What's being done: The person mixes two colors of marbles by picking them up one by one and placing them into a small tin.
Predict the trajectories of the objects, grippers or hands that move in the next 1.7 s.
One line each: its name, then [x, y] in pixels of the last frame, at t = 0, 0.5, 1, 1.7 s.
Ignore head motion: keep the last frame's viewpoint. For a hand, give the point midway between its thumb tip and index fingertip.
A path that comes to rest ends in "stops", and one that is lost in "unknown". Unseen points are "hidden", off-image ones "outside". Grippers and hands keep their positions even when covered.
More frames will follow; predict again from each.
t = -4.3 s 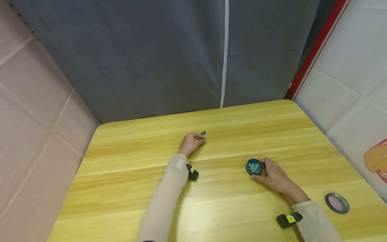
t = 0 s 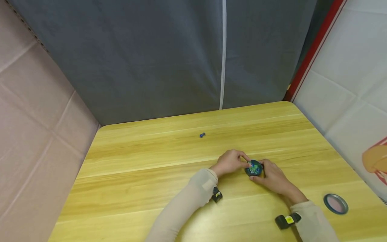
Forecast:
left hand: [252, 165] [252, 166] [252, 167] [242, 158]

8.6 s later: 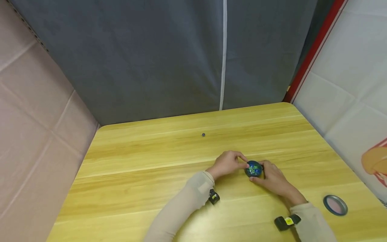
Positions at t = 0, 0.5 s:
left hand: [249, 165] [237, 154]

